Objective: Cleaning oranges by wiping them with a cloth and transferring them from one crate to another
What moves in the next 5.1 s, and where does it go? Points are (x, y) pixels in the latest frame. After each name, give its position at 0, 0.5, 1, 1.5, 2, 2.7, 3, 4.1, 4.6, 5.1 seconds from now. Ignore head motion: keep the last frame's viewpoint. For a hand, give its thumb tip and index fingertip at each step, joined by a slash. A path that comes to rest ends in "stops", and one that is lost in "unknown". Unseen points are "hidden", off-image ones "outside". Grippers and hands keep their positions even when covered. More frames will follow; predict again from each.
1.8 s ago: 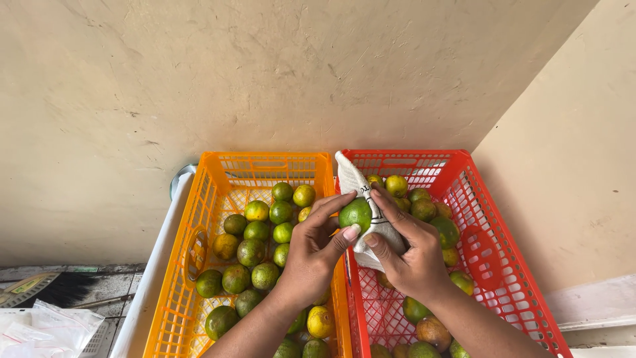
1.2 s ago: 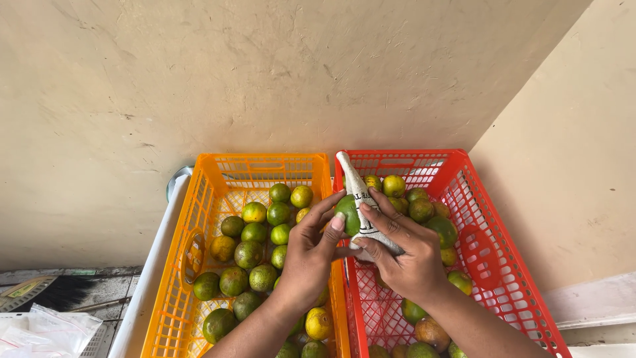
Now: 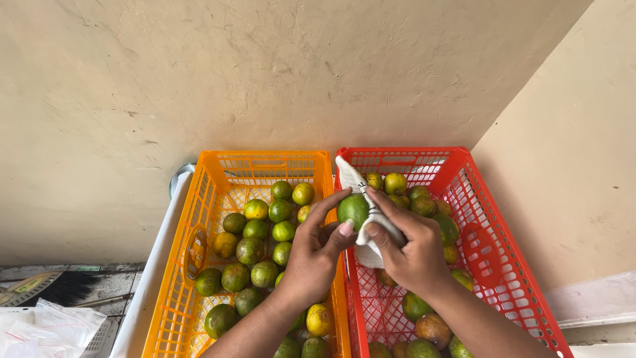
white printed cloth: (374, 224) (371, 228) (374, 233) (374, 230) (370, 219) (367, 225) (371, 215) (367, 237) (368, 238) (370, 233)
left hand: (352, 223)/(352, 192) (351, 226)/(351, 197) (363, 237)/(355, 200) (353, 224)/(355, 198) (340, 217)/(349, 204) (346, 222)/(354, 201) (342, 217)/(352, 199) (349, 224)/(343, 188) (360, 233)/(349, 190) (349, 228)/(351, 193)
right hand: (368, 230)/(370, 192) (376, 225)/(374, 194) (378, 222)/(373, 194) (381, 220)/(377, 194) (364, 232)/(371, 196) (365, 234)/(368, 196) (360, 232)/(371, 195) (369, 231)/(372, 189) (376, 225)/(371, 191) (370, 232)/(371, 197)

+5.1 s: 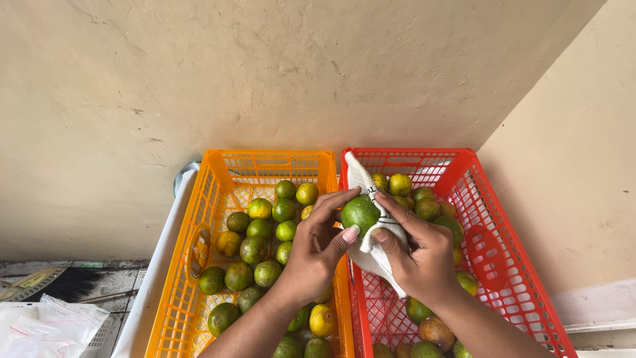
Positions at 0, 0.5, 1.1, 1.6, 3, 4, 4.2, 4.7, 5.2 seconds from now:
white printed cloth: (378, 234) (377, 240) (377, 245) (373, 226) (379, 241) (375, 226) (372, 244) (372, 253) (378, 251)
green orange: (360, 214) (362, 216) (367, 224) (355, 217) (365, 217) (356, 208) (358, 214) (357, 219) (366, 227)
left hand: (357, 229)/(359, 193) (366, 234)/(369, 212) (371, 243)/(371, 208) (352, 216)/(356, 204) (369, 241)/(360, 201) (349, 216)/(354, 187) (366, 231)/(362, 192) (374, 237)/(358, 195) (371, 246)/(376, 201)
right hand: (377, 232)/(380, 197) (382, 228)/(376, 196) (393, 223)/(381, 193) (369, 239)/(374, 202) (386, 225)/(379, 191) (372, 232)/(379, 195) (375, 232)/(373, 194) (382, 224)/(372, 194) (389, 217)/(375, 195)

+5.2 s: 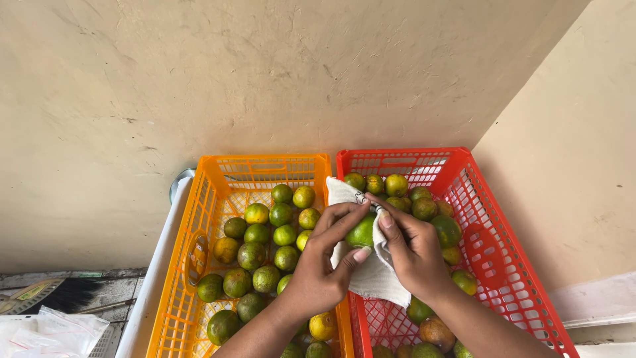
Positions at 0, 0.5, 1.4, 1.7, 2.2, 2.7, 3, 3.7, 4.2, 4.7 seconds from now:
white printed cloth: (374, 254) (368, 233) (366, 238) (365, 235) (366, 228) (359, 245) (368, 230) (396, 203) stops
green orange: (361, 230) (352, 218) (349, 217) (346, 216) (347, 213) (336, 209) (299, 190) (266, 198) (261, 198) (261, 186)
left hand: (366, 249)/(370, 204) (353, 227)/(356, 203) (342, 218)/(340, 214) (346, 227)/(350, 194) (352, 226)/(353, 198) (338, 214)/(333, 189) (308, 190)/(289, 177) (275, 207)/(259, 192) (272, 202)/(250, 189) (258, 209)/(246, 186)
right hand: (383, 219)/(369, 197) (366, 236)/(367, 200) (359, 238)/(364, 201) (360, 239)/(364, 203) (361, 235)/(363, 204) (362, 228)/(351, 206) (383, 209)/(374, 190) (416, 182)/(418, 164) (417, 182)/(418, 164) (412, 184)/(414, 168)

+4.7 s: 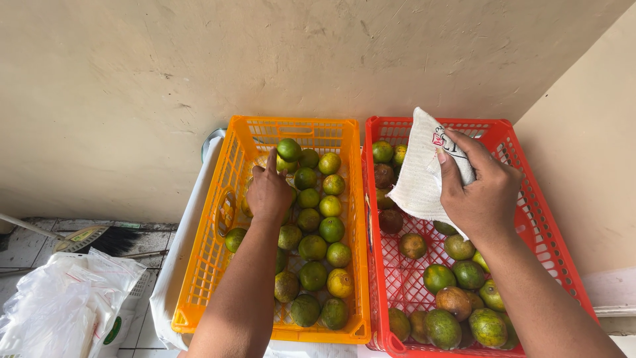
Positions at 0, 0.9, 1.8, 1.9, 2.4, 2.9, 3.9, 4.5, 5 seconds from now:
white printed cloth: (424, 175) (424, 174) (420, 175) (421, 175) (420, 177) (422, 175) (431, 175) (430, 179) (425, 220)
green orange: (288, 150) (296, 161) (283, 166) (284, 163) (289, 173) (293, 184) hidden hidden hidden
small dark green orange: (257, 185) (254, 183) (249, 179) (248, 174) hidden hidden (253, 173) stops
left hand: (284, 173)/(273, 150) (292, 169)/(290, 146) (290, 166)/(273, 172) (289, 173)/(272, 155) (274, 180)/(279, 167) (276, 179)/(288, 178) (328, 164)/(317, 158) (349, 167)/(342, 161) (350, 173)/(344, 167)
right hand: (446, 152)/(450, 135) (445, 154)/(446, 134) (441, 155)/(442, 135) (442, 156)/(443, 135) (443, 155)/(444, 136) (445, 154)/(446, 134) (460, 148)/(460, 117) (457, 190)/(446, 132) (446, 239)/(432, 231)

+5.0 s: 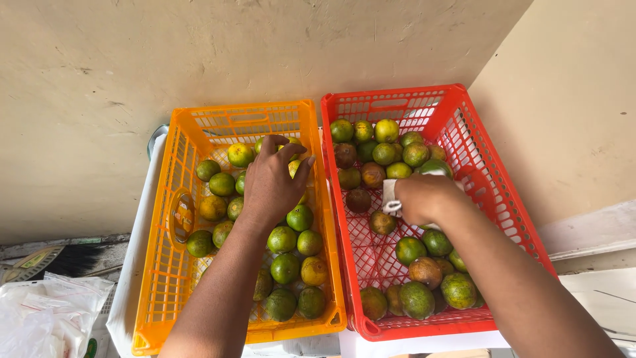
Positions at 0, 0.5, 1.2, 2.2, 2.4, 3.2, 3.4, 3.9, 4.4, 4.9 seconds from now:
white printed cloth: (393, 197) (445, 215) (400, 208) (355, 181) (365, 187) (350, 200) (377, 209) (348, 192) (347, 194) (342, 198)
green orange with yellow patch: (410, 251) (412, 255) (371, 213) (332, 166) (338, 167) (333, 158) (342, 174) (327, 170) (327, 162) (312, 145)
left hand: (310, 159)/(303, 153) (308, 157)/(300, 152) (336, 160)/(328, 146) (341, 165)/(347, 149) (354, 175)/(351, 147) (329, 162)/(334, 144) (361, 189)/(347, 154) (314, 162)/(333, 154) (317, 160)/(326, 146) (311, 154)/(312, 128)
right hand: (414, 213)/(401, 206) (403, 255)/(403, 231) (378, 220)/(390, 207) (367, 162)/(354, 135) (371, 159)/(361, 135) (348, 184)/(353, 131) (371, 164)/(352, 127) (346, 202)/(327, 163) (349, 180)/(338, 145) (352, 175)/(339, 147)

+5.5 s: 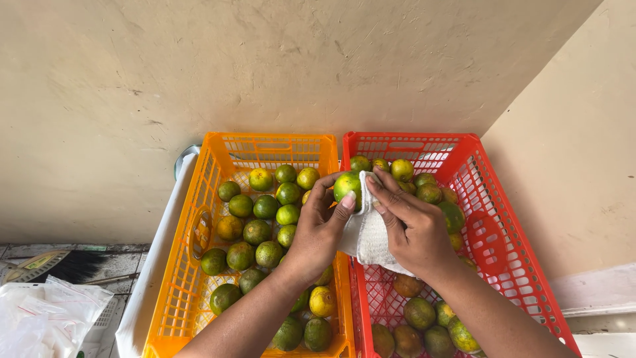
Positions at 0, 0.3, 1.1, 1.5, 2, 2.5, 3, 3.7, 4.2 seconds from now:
white printed cloth: (370, 229) (372, 229) (369, 230) (357, 222) (355, 223) (368, 224) (361, 229) (366, 222) (378, 201)
left hand: (347, 195)/(345, 171) (355, 201)/(353, 176) (362, 206)/(358, 172) (342, 193)/(348, 175) (331, 186)/(337, 172) (362, 206)/(358, 190) (344, 196)/(352, 183) (346, 192)/(352, 170) (348, 196)/(342, 162)
right hand: (380, 202)/(363, 178) (385, 197)/(369, 174) (386, 209)/(372, 169) (367, 212)/(360, 170) (365, 214)/(360, 171) (376, 213)/(366, 172) (370, 216)/(358, 178) (377, 208)/(360, 177) (380, 212)/(383, 173)

